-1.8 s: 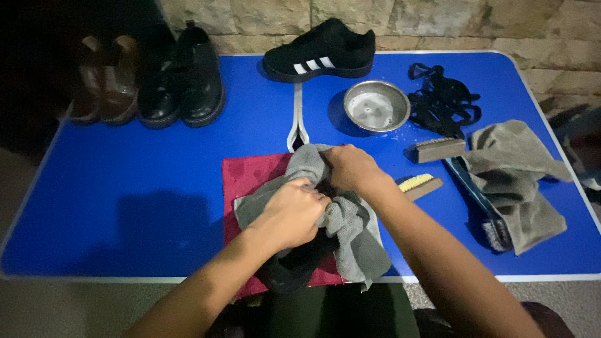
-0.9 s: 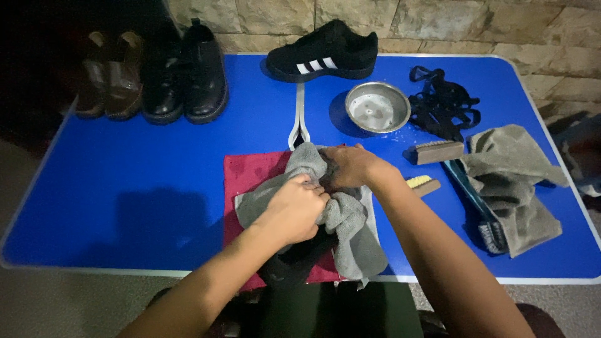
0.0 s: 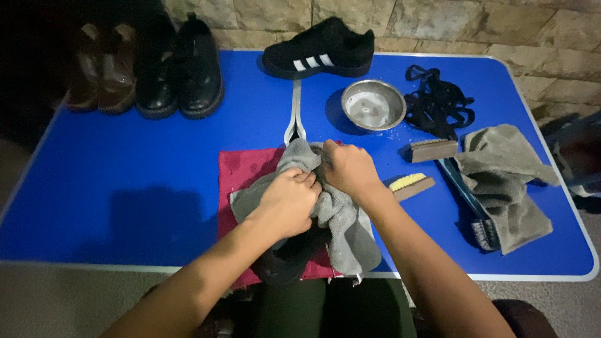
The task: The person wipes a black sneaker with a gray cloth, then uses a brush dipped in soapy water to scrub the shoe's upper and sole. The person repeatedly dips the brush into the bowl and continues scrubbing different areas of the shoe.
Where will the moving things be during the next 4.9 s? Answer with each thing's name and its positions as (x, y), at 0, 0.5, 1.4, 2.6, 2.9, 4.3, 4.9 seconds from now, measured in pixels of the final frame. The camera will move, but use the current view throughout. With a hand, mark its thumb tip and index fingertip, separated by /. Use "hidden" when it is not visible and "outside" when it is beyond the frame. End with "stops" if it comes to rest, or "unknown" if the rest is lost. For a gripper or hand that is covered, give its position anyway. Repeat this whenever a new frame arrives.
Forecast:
black sneaker: (296, 239) (293, 240) (290, 239) (292, 240) (291, 237) (307, 205) (303, 208)
light gray cloth: (324, 203) (322, 206) (317, 196) (325, 197) (322, 192) (497, 214) (379, 194)
left hand: (308, 217)/(315, 190) (307, 212)/(309, 197) (299, 210)/(315, 195) (301, 214)/(321, 192) (302, 216)/(317, 193) (314, 216)/(278, 249) (307, 234)/(289, 235)
right hand: (329, 166)/(331, 156) (336, 169)/(333, 172) (328, 148)/(321, 130) (346, 182)/(346, 177) (328, 168)/(322, 161) (595, 196)/(583, 168) (336, 186)/(325, 162)

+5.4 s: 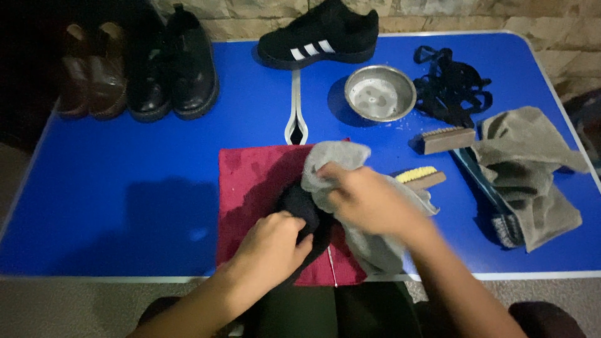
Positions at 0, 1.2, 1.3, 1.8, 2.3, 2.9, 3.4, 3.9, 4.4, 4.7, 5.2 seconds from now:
black sneaker: (303, 216) (317, 207) (318, 208) (320, 215) (321, 221) (320, 221) (321, 216) (320, 221) (321, 223) (319, 221) (314, 226)
left hand: (309, 237)/(297, 238) (309, 228)/(311, 199) (309, 230)/(310, 198) (311, 234)/(317, 198) (318, 236)/(325, 191) (313, 238)/(318, 177) (316, 237)/(322, 215) (313, 238)/(312, 222) (315, 233)/(317, 187) (324, 220)/(321, 200) (320, 231)/(312, 207)
right hand: (335, 197)/(320, 179) (360, 166)/(358, 145) (367, 156)/(367, 135) (358, 170)/(327, 157) (362, 183)/(331, 178) (358, 188)/(320, 174) (383, 165)/(351, 138) (381, 174)/(344, 161) (367, 188)/(344, 181) (364, 188)/(347, 182) (341, 216)/(317, 177)

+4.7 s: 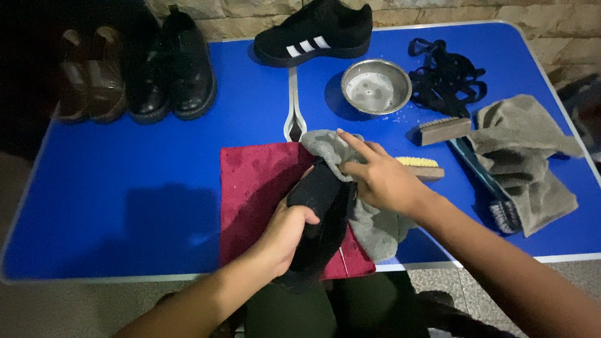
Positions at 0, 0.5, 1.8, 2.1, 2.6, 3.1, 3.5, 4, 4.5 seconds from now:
black sneaker: (321, 212) (316, 217) (318, 217) (313, 227) (311, 224) (307, 222) (309, 217) (308, 213) (311, 221)
light gray cloth: (368, 199) (361, 188) (391, 173) (357, 206) (355, 201) (356, 203) (358, 206) (363, 208) (359, 205)
left hand: (326, 210)/(322, 192) (322, 222)/(314, 200) (322, 224)/(324, 198) (319, 222)/(320, 200) (316, 222)/(326, 192) (307, 213)/(322, 194) (304, 210)/(323, 194) (297, 210)/(316, 198) (300, 214)/(318, 201)
right hand: (363, 179)/(346, 174) (342, 206)/(317, 170) (408, 122)/(397, 127) (341, 192)/(331, 162) (350, 223)/(322, 214) (332, 200)/(336, 195) (328, 202)/(331, 195) (318, 251)/(315, 241) (324, 205)/(312, 194)

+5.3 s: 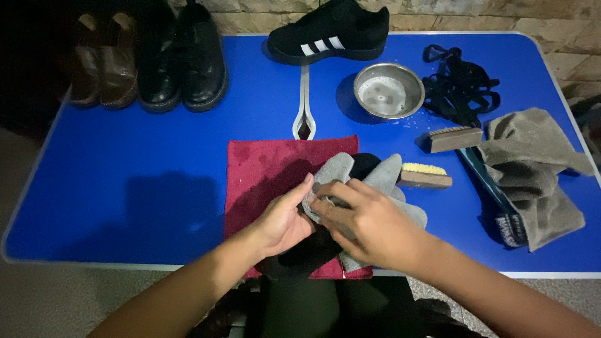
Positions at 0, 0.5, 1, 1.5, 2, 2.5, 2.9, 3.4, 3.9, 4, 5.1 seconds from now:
black sneaker: (315, 225) (316, 217) (314, 224) (310, 220) (319, 213) (321, 215) (334, 207) (338, 206) (325, 212) (328, 213) (352, 223)
light gray cloth: (364, 202) (364, 208) (370, 202) (364, 197) (383, 218) (419, 237) stops
left hand: (315, 173)/(339, 179) (306, 171)/(347, 186) (299, 167)/(335, 175) (293, 165)/(336, 183) (289, 159)/(338, 172) (280, 174)/(323, 146) (325, 235)/(344, 189) (322, 249)/(338, 177) (308, 196)/(302, 174) (302, 188)/(302, 187) (321, 222)/(314, 215)
right hand: (327, 227)/(313, 209) (351, 246)/(336, 238) (319, 205)/(305, 191) (315, 242)/(300, 225) (372, 247)/(359, 258) (355, 210)/(364, 173) (382, 145)/(394, 152) (388, 134)/(388, 157) (379, 165)/(385, 163) (378, 164)/(386, 167) (366, 158)/(365, 140)

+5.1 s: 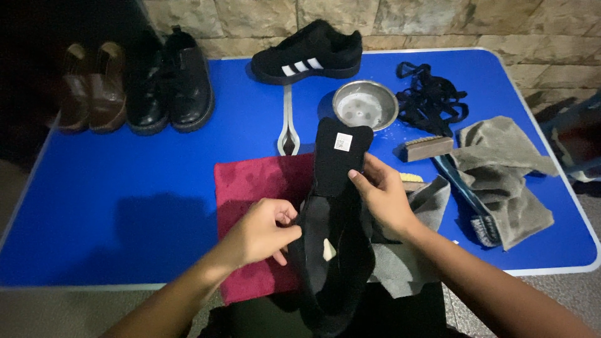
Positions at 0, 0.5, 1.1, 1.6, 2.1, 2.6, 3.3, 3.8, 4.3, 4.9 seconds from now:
wooden block brush with pale bristles: (428, 147) (428, 147) (428, 147) (420, 130) (363, 96) (359, 98) (362, 93) (365, 103) (366, 87) (379, 51)
left hand: (304, 234)/(298, 228) (295, 228)/(290, 223) (296, 193)/(288, 189) (326, 167)/(319, 172) (321, 155)/(304, 151) (320, 158)/(303, 155) (322, 159)/(307, 158) (321, 159)/(306, 157) (321, 159)/(308, 158) (321, 160)/(313, 165)
right hand: (344, 171)/(342, 155) (343, 172)/(341, 153) (394, 151)/(415, 124) (395, 149)/(432, 114) (349, 107)/(370, 83) (349, 105)/(363, 89) (346, 98)/(374, 73) (352, 110)/(376, 84) (349, 97)/(375, 72) (359, 82)/(381, 39)

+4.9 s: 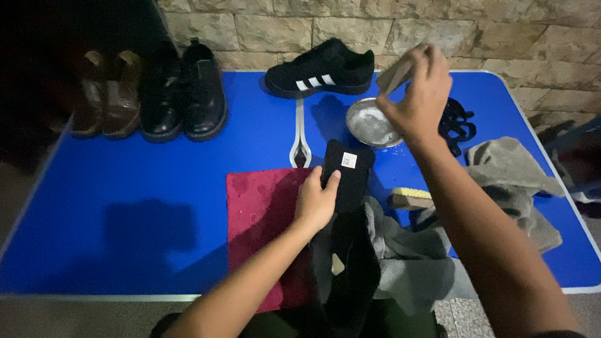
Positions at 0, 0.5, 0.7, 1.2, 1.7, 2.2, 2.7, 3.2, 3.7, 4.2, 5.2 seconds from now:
black sneaker: (344, 244) (343, 241) (351, 245) (340, 263) (343, 253) stops
wooden block brush with pale bristles: (399, 70) (403, 96) (430, 86) (395, 174) (352, 213) (347, 212) (346, 194) (353, 182) (362, 165) (364, 163) (342, 185)
left hand: (337, 172)/(328, 176) (339, 170)/(334, 176) (346, 172)/(339, 179) (342, 182)/(342, 172) (337, 155)/(342, 159) (336, 154)/(344, 161) (322, 151)/(342, 162) (325, 153)/(354, 163) (328, 151)/(350, 161) (332, 155)/(353, 164) (330, 156)/(350, 166)
right hand: (377, 98)/(402, 59) (382, 120)/(409, 94) (406, 113)/(446, 88) (390, 205)/(421, 161) (353, 244)/(358, 202) (351, 240)/(357, 211) (344, 232)/(363, 198) (343, 223)/(362, 181) (348, 197)/(377, 145) (353, 193)/(388, 170) (344, 214)/(364, 178)

